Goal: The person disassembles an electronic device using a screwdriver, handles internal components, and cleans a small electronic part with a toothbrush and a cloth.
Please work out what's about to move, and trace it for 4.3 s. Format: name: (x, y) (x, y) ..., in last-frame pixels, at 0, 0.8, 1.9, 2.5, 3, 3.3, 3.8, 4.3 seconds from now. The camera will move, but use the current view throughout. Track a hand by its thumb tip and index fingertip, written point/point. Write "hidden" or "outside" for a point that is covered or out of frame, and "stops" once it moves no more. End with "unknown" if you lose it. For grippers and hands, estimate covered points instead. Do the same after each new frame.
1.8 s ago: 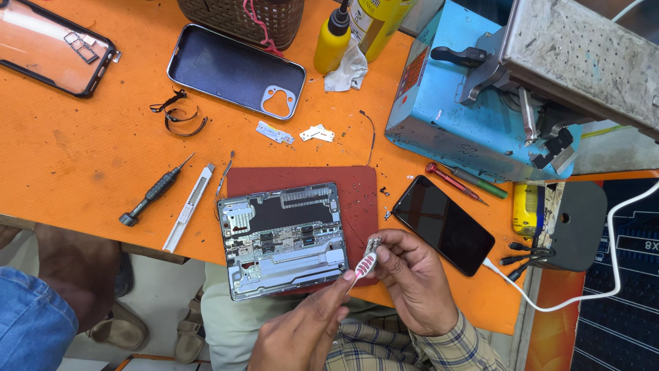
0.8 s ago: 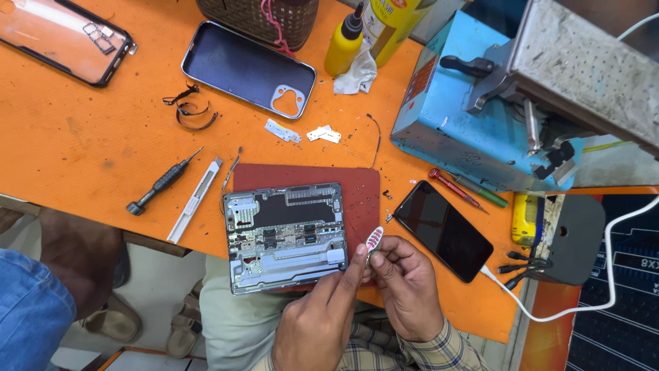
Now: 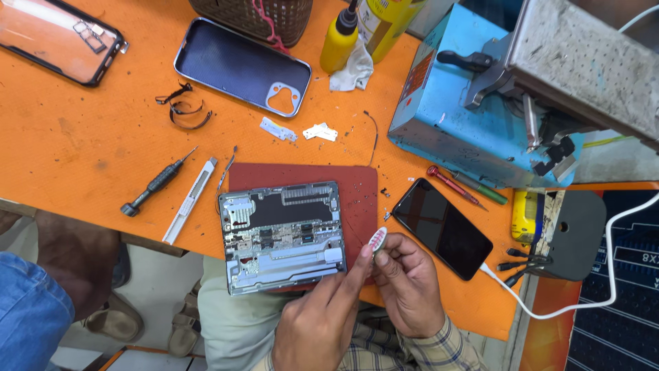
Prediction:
pink and white toothbrush: (369, 253) (348, 259) (363, 252) (357, 255) (363, 298) (335, 275) (333, 270) (335, 264)
small circuit board: (377, 254) (360, 256) (370, 255) (368, 257) (370, 249) (373, 261) (362, 282) (366, 276)
left hand: (351, 297)/(361, 256) (345, 294)/(349, 258) (345, 302)/(356, 261) (342, 304)/(355, 262) (339, 331)/(359, 292) (338, 293)/(328, 248) (356, 298)/(349, 268) (355, 289)/(358, 270)
right hand: (382, 255)/(376, 250) (372, 255)/(366, 247) (378, 253)/(372, 248) (380, 258)/(373, 249) (380, 253)/(373, 241) (379, 266)/(375, 254) (374, 290)/(378, 279) (373, 283)/(368, 274)

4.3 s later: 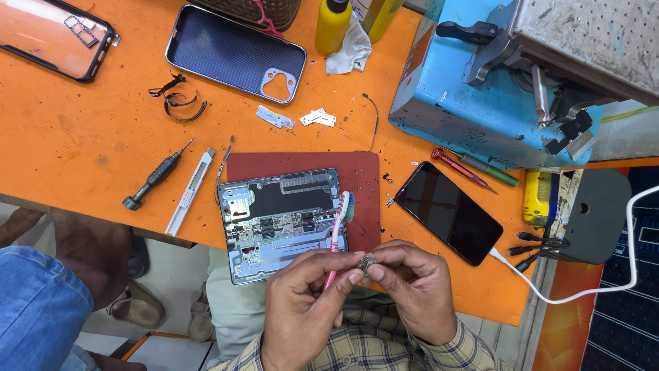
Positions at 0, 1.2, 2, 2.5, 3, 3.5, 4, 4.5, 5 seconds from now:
pink and white toothbrush: (334, 253) (325, 250) (342, 263) (332, 278) (311, 265) (318, 267) (325, 266) (328, 268) (333, 271)
small circuit board: (367, 264) (363, 257) (361, 236) (369, 240) (368, 284) (366, 269) (366, 273) (367, 276) (379, 257)
left hand: (354, 277)/(357, 258) (352, 265)/(347, 237) (339, 287)/(362, 247) (316, 311)/(339, 274) (355, 298)/(353, 270) (352, 283)/(349, 274) (356, 282)/(356, 282) (358, 280)/(362, 284) (322, 282)/(328, 253)
right hand: (375, 271)/(370, 262) (362, 278)/(363, 244) (372, 247)/(363, 237) (378, 243)/(368, 235) (370, 284)/(358, 278) (370, 276)/(368, 267) (373, 278)/(370, 272) (377, 275)/(370, 272) (391, 256)/(383, 249)

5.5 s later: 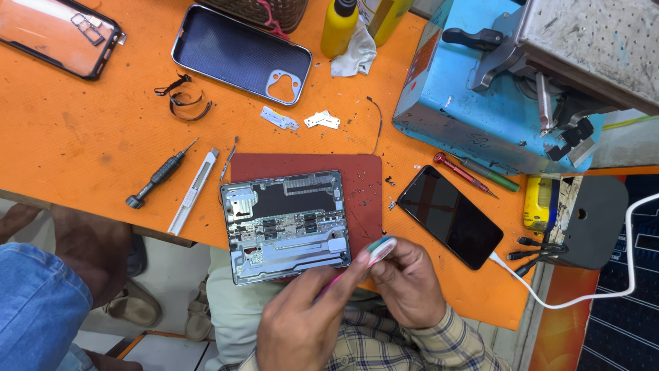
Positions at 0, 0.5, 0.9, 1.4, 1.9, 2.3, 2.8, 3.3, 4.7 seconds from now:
pink and white toothbrush: (362, 260) (349, 284) (356, 274) (355, 263) (345, 271) (353, 266) (337, 294) (362, 271) (326, 282)
small circuit board: (379, 259) (380, 251) (380, 249) (375, 243) (378, 244) (378, 244) (376, 248) stops
left hand: (339, 295)/(360, 260) (332, 320)/(342, 285) (334, 308)/(358, 268) (332, 301)/(350, 267) (340, 301)/(362, 261) (335, 301)/(355, 265) (318, 327)/(346, 295) (340, 308)/(361, 269) (308, 320)/(329, 285)
right hand: (376, 264)/(368, 255) (391, 252)/(384, 245) stops

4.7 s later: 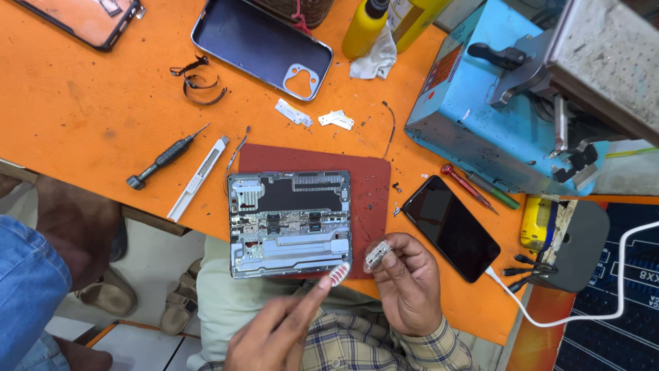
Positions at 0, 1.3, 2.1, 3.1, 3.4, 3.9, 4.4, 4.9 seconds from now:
pink and white toothbrush: (326, 282) (345, 300) (354, 299) (335, 268) (333, 274) (332, 279) (373, 317) (326, 302)
small circuit board: (377, 254) (396, 259) (393, 256) (368, 268) (368, 273) (370, 276) (372, 268) (383, 265)
left hand: (304, 320)/(330, 286) (318, 332)/(345, 302) (324, 324)/(352, 298) (368, 287)/(360, 250) (360, 281)/(359, 262) (359, 285)/(352, 274) (362, 288)/(366, 265) (334, 310)/(328, 249)
right hand: (389, 257)/(385, 246) (405, 257)/(397, 250) (404, 255)/(395, 249) (378, 272)/(375, 264) (374, 279)/(371, 266) (373, 278)/(372, 270) (368, 287)/(367, 254) (389, 276)/(375, 253)

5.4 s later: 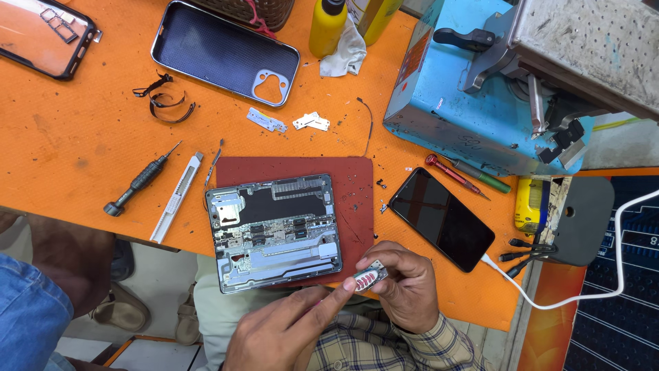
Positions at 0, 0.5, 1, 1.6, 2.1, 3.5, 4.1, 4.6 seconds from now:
pink and white toothbrush: (351, 285) (340, 292) (315, 278) (309, 298) (320, 306) (310, 270) (329, 278) (303, 264)
small circuit board: (376, 272) (370, 273) (372, 270) (354, 293) (361, 285) (363, 271) (403, 249) (362, 265)
left hand: (320, 317)/(348, 281) (307, 325)/(336, 289) (286, 321)/(314, 282) (342, 305)/(330, 274) (342, 293)/(341, 271) (350, 280)/(358, 285) (309, 316)/(341, 268) (351, 279)/(331, 237)
right hand: (375, 285)/(364, 265) (370, 286)/(360, 265) (379, 280)/(363, 263) (363, 297)/(358, 278) (362, 293)/(365, 275) (379, 272)/(366, 260) (413, 254)/(409, 245) (374, 279)/(379, 257)

